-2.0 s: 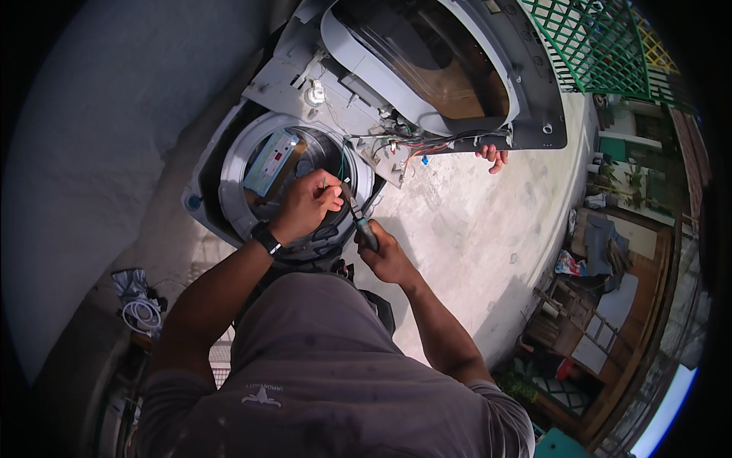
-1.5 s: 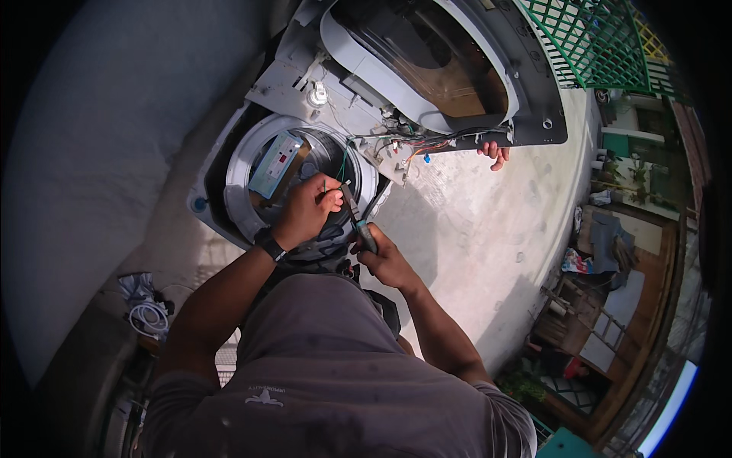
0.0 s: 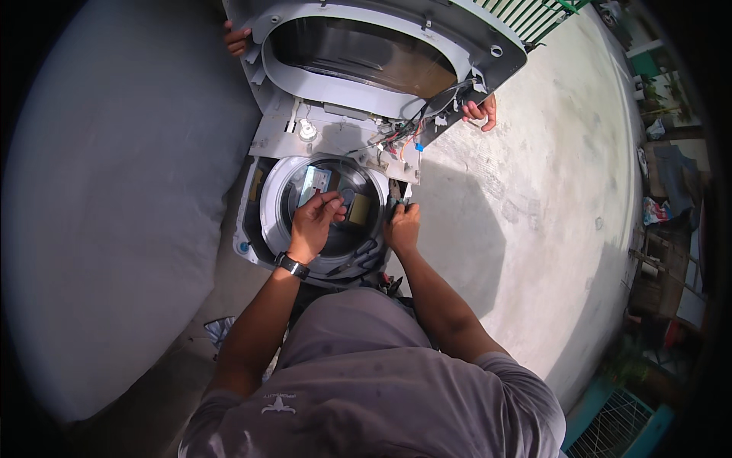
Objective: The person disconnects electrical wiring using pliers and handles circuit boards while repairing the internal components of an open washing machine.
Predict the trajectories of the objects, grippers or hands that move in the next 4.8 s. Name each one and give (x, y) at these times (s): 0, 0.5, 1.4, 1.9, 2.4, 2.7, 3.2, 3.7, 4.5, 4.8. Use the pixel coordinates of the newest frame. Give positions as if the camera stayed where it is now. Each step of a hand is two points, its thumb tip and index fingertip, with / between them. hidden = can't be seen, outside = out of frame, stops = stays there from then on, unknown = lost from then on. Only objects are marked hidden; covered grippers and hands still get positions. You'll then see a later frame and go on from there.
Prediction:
grey-handled pliers: (398, 203) (401, 196) (388, 190) stops
green wire with white connector: (341, 177) (345, 178) (341, 177) (343, 177) (342, 180) (344, 180) (344, 181) (342, 178) (345, 182) (360, 190)
left hand: (334, 201)/(339, 195) (338, 203)/(343, 199) (338, 201)/(344, 195) (345, 206)/(348, 198) (344, 213)/(345, 207) (346, 209)/(347, 205) (349, 209)/(349, 205) (344, 205)/(343, 202) (348, 213)/(351, 205) (347, 218)/(349, 199)
right hand: (386, 220)/(398, 210) (378, 211)/(395, 205) (361, 202)/(363, 196) (359, 201)/(359, 202) (358, 207)/(358, 207) (357, 204)/(358, 204) (357, 201)/(358, 205) (356, 202)/(356, 198) (361, 208)/(362, 203) (387, 208)/(388, 206)

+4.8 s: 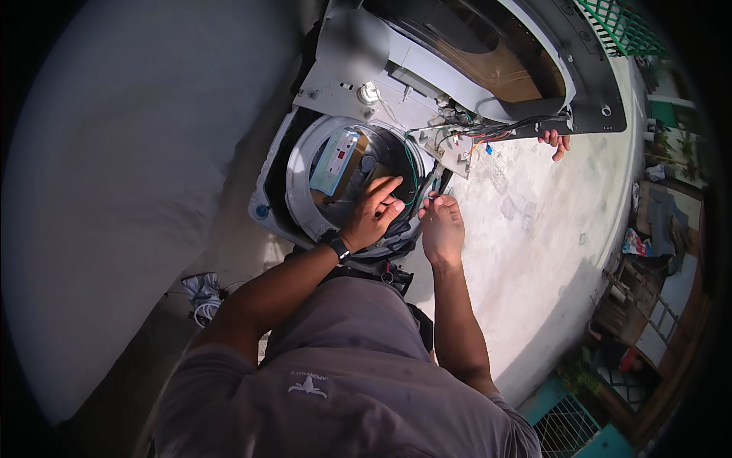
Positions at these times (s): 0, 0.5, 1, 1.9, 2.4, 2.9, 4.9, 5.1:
green wire with white connector: (414, 174) (428, 179) (420, 174) (413, 170) (420, 162) hidden hidden hidden
light blue cardboard box: (337, 161) (337, 161) (347, 154) (365, 169) (373, 205) (339, 179) (317, 194) (354, 183)
left hand: (399, 203)/(401, 181) (338, 179)/(330, 182) (342, 174)/(314, 164) (361, 172)/(355, 180) (354, 201)/(359, 203) (330, 197)/(342, 184) (315, 128)/(336, 133) (364, 122)/(378, 132)
right hand: (441, 200)/(441, 199) (461, 202)/(459, 194) (452, 201)/(454, 192) (444, 195)/(445, 186) (445, 185)/(442, 179) (401, 200)/(411, 183) (379, 196)/(382, 166) (410, 169)/(403, 155)

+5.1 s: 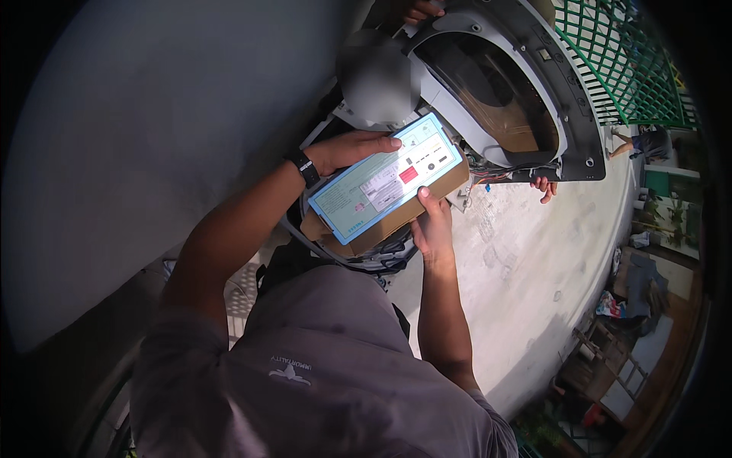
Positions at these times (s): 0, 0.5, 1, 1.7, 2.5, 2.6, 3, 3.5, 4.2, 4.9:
light blue cardboard box: (388, 183) (452, 233) (460, 259) (445, 248) (390, 203) (386, 202) (392, 198) (388, 195) (383, 193) (400, 193)
yellow circuit board: (334, 193) (334, 193) (335, 188) (335, 184) (326, 200) (325, 200) (326, 189) (322, 169) (311, 149) (339, 176)
left hand: (402, 140)/(405, 153) (441, 211)/(440, 193) (346, 190)/(341, 195) (344, 188)/(337, 191) (341, 204)/(335, 175) (338, 200)/(339, 175) (315, 158)/(343, 164) (304, 138)/(336, 139) (260, 130)/(301, 121) (310, 177)/(342, 154)
right hand: (424, 188)/(417, 178) (495, 236)/(473, 214) (486, 278)/(481, 251) (468, 266)/(458, 242) (412, 193)/(402, 183) (409, 191)/(400, 179) (416, 188)/(400, 178) (409, 182)/(397, 174) (416, 179)/(396, 172) (434, 183)/(414, 170)

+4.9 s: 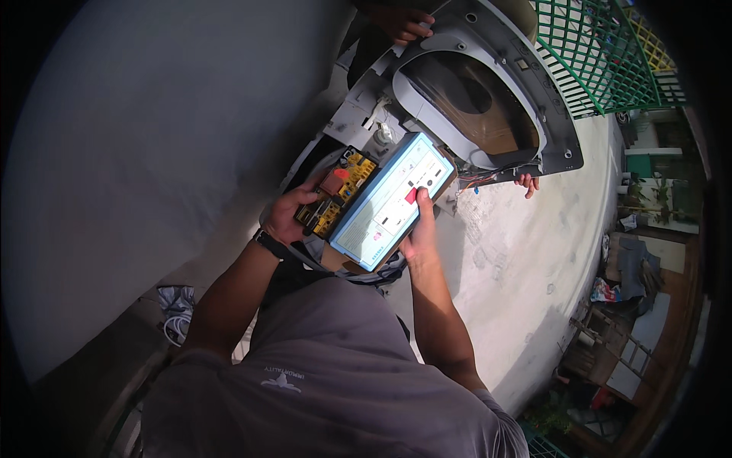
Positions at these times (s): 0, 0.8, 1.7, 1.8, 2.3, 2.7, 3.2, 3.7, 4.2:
yellow circuit board: (336, 191) (346, 180) (353, 180) (354, 180) (356, 179) (357, 181) (352, 183) (343, 179) (346, 177)
left hand: (308, 194)/(336, 171) (331, 167)/(358, 163) (338, 167)/(363, 157) (340, 168)/(363, 157) (344, 170)/(369, 159) (347, 183)/(369, 162) (350, 197)/(361, 169) (339, 194)/(349, 161) (340, 180)/(355, 158)
right hand: (425, 190)/(404, 180) (420, 195)/(400, 186) (422, 200)/(400, 193) (422, 201)/(401, 193) (423, 203)/(403, 194) (424, 203)/(404, 195) (414, 203)/(398, 198) (410, 194)/(398, 191) (418, 198)/(403, 193)

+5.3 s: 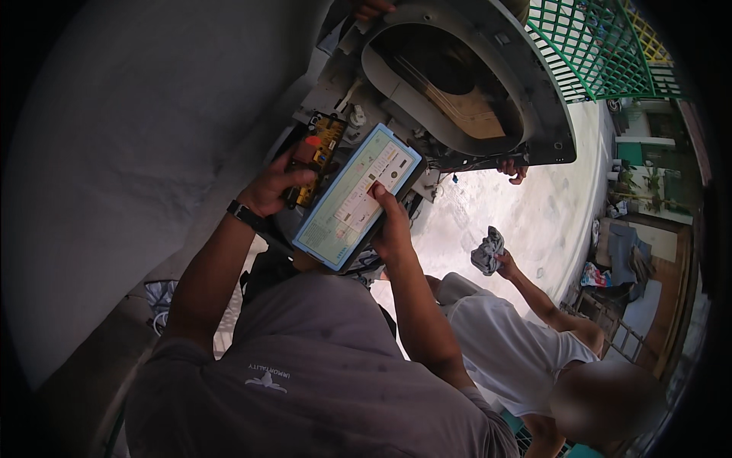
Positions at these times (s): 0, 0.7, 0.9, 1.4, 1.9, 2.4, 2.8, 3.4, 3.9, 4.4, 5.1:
light blue cardboard box: (358, 198) (348, 217) (346, 234) (333, 210) (340, 158) (343, 164) (341, 166) stops
yellow circuit board: (311, 159) (295, 123) (299, 179) (261, 177) (265, 158) (267, 167) (264, 150) (280, 147) (283, 149) stops
left hand: (310, 176)/(320, 145) (272, 145)/(306, 114) (281, 193)/(317, 159) (245, 200)/(271, 173) (253, 178)/(267, 150) (260, 190)/(270, 147) (256, 172)/(269, 135) (270, 166)/(283, 130) (275, 169)/(291, 135) (277, 172)/(290, 129) (278, 174)/(291, 130)
right hand: (382, 188)/(368, 181) (352, 208)/(338, 194) (345, 218)/(331, 206) (424, 162)/(377, 179) (355, 209)/(354, 179) (322, 194)/(336, 181) (324, 197)/(338, 180) (323, 201)/(335, 180) (325, 203)/(340, 181) stops

